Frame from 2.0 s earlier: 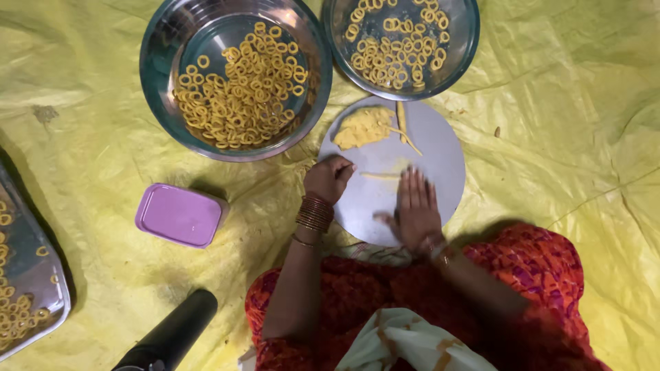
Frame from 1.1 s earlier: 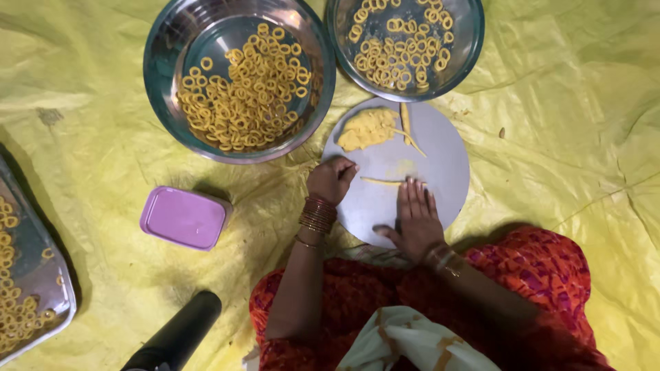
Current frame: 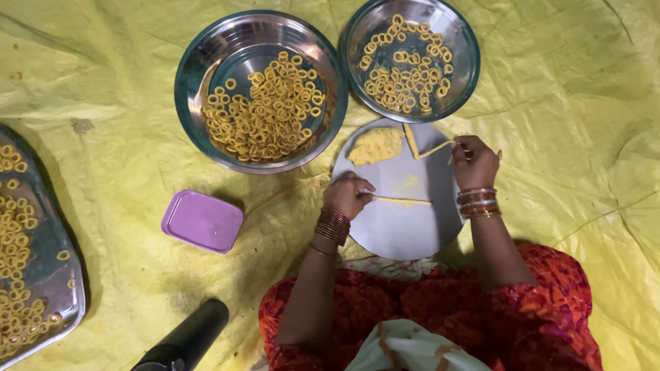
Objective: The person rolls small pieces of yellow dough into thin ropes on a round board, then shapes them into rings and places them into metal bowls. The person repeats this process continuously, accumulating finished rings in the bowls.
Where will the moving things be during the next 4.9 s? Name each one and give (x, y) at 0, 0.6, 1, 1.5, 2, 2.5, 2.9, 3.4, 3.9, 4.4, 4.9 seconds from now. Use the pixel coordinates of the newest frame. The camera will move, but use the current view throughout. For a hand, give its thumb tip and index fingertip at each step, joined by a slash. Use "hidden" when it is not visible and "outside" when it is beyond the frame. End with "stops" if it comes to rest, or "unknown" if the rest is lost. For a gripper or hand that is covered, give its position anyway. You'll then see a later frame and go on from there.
thin yellow dough rope: (399, 200) (399, 199) (400, 190) (401, 186) (402, 197) (381, 197) (377, 186) (377, 190) (374, 203) stops
bent yellow dough strand: (436, 148) (405, 126) (406, 136) (406, 136) (406, 136) (406, 136) (406, 136) (406, 136) (406, 136) (403, 126) (401, 129)
round grey rolling board: (400, 189) (400, 189) (400, 189) (400, 189) (405, 191) (386, 188) stops
left hand: (374, 199)/(372, 191) (371, 201)/(370, 192) (368, 187)/(368, 183) (367, 182)/(364, 181) (347, 180)/(329, 176) (330, 173)/(312, 176) (324, 164)/(317, 165) (336, 167)/(330, 166) (339, 167)/(335, 168) stops
right hand: (455, 147)/(455, 140) (423, 155)/(421, 139) (366, 205)/(391, 170) (364, 198)/(393, 165) (354, 214)/(379, 178) (336, 223)/(355, 185) (334, 202)/(354, 164) (336, 209)/(356, 171) (402, 151)/(408, 135) (405, 139)/(407, 133) (408, 145)/(408, 139)

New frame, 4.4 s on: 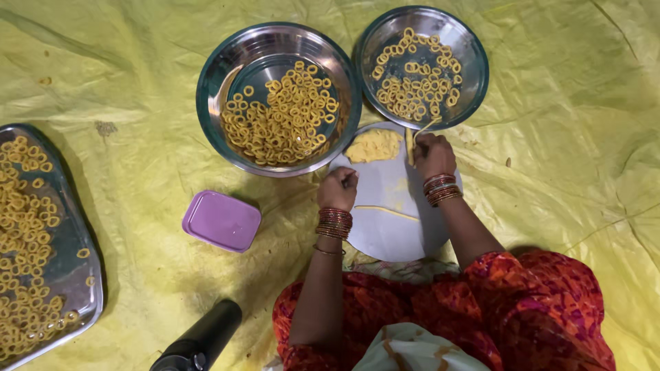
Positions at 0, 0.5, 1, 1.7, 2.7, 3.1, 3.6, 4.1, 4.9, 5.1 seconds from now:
thin yellow dough rope: (387, 209) (387, 209) (386, 209) (393, 190) (393, 206) (391, 209) (390, 210) (392, 208) (427, 207) (414, 207)
left hand: (357, 174)/(352, 174) (358, 174)/(354, 175) (356, 174)/(353, 174) (357, 176)/(353, 175) (357, 173)/(353, 175) (359, 172)/(356, 172) (353, 170)/(350, 169) (353, 171)/(350, 170) (345, 179)/(341, 190) (397, 243)/(389, 245)
right hand: (418, 148)/(420, 142) (421, 154)/(421, 148) (400, 202)/(404, 181) (372, 215)/(392, 178) (361, 232)/(384, 193) (359, 248)/(380, 206) (359, 252)/(379, 209) (347, 238)/(361, 198) (380, 221)/(386, 188) (390, 213)/(390, 184)

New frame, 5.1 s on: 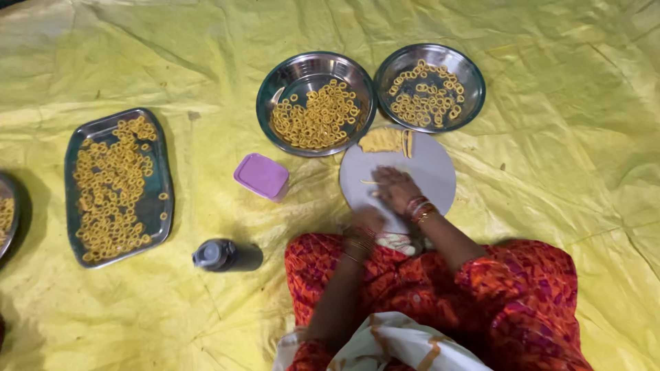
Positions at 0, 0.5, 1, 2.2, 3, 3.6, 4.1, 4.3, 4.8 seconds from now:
thin yellow dough rope: (388, 183) (379, 185) (379, 185) (379, 185) (378, 175) (376, 173) (376, 171) (374, 183) (373, 185)
left hand: (385, 226)/(379, 230) (442, 272)/(435, 256) (442, 266)/(436, 252) (405, 263)/(402, 262) (337, 174)/(335, 177) (335, 173)/(337, 173) (340, 177)/(339, 176) stops
right hand: (374, 195)/(375, 173) (406, 205)/(421, 178) (401, 214)/(418, 186) (398, 221)/(416, 188) (376, 196)/(398, 171) (376, 199)/(397, 170) (368, 185)/(393, 163) (365, 214)/(387, 187) (363, 215)/(383, 188)

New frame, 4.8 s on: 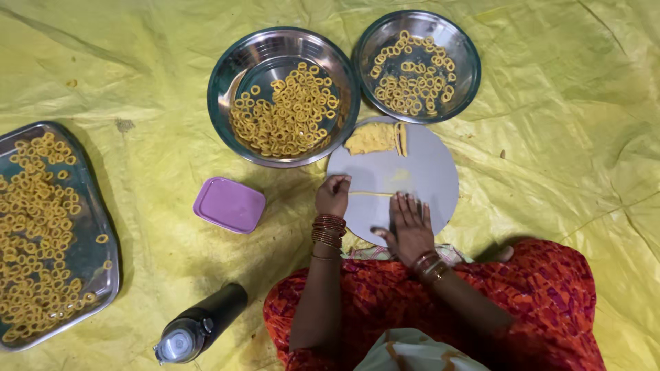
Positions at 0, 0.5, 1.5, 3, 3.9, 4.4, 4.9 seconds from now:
thin yellow dough rope: (388, 195) (385, 187) (392, 198) (410, 200) (394, 195) (392, 202) (391, 202)
left hand: (347, 180)/(347, 179) (344, 179)/(344, 176) (344, 178)/(344, 174) (362, 188)/(360, 187) (346, 183)/(344, 177) (346, 183)/(339, 172) (344, 181)/(333, 168)
right hand: (375, 227)/(395, 195) (366, 212)/(391, 178) (423, 203)/(418, 195) (377, 236)/(383, 208) (358, 218)/(375, 184) (354, 229)/(372, 192) (352, 229)/(371, 192)

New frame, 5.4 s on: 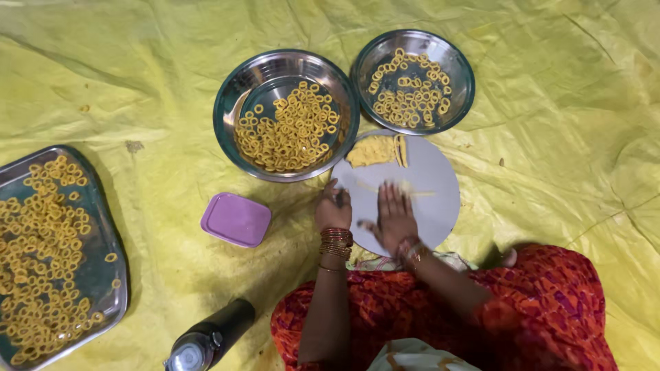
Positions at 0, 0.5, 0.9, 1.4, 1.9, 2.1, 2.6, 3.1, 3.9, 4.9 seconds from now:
thin yellow dough rope: (394, 193) (391, 197) (396, 194) (397, 191) (395, 195) (393, 202) (393, 195) (392, 196) (389, 204) (387, 204)
left hand: (346, 193)/(336, 181) (347, 193)/(340, 184) (348, 194)/(344, 187) (349, 195)/(346, 189) (351, 196)/(347, 192) (354, 198)/(347, 191) (358, 198)/(351, 194) (364, 211)/(354, 197) (340, 199)/(342, 191) (342, 197)/(343, 193)
right hand: (361, 220)/(384, 187) (362, 226)/(383, 191) (375, 204)/(398, 177) (378, 202)/(400, 171) (374, 209)/(397, 181) (371, 223)/(393, 190) (386, 206)/(409, 174) (381, 210)/(405, 178) (381, 237)/(400, 202) (382, 233)/(404, 199)

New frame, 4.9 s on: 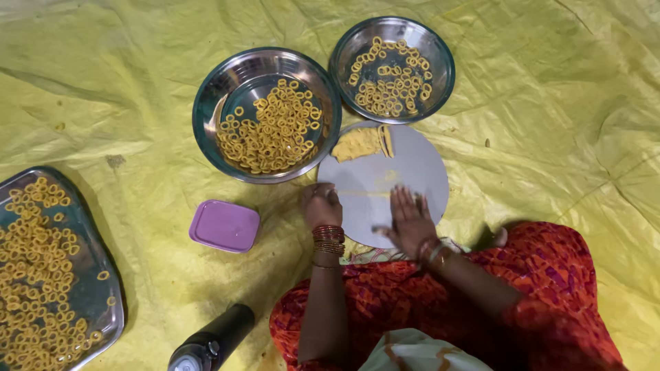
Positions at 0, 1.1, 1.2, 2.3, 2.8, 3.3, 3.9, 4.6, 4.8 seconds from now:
thin yellow dough rope: (377, 195) (381, 198) (382, 181) (384, 188) (388, 201) (388, 192) (386, 189) (376, 183) (374, 200)
left hand: (332, 192)/(333, 188) (331, 193)/(330, 188) (331, 193)/(329, 188) (329, 194)/(326, 190) (336, 191)/(327, 189) (336, 204)/(330, 198) (330, 213)/(329, 206) (335, 221)/(335, 219) (347, 231)/(346, 220)
right hand: (375, 224)/(394, 188) (387, 225)/(406, 188) (389, 197)/(410, 162) (401, 202)/(419, 168) (412, 242)/(421, 204) (406, 217)/(425, 184) (416, 200)/(434, 174) (402, 202)/(418, 172) (385, 220)/(381, 189)

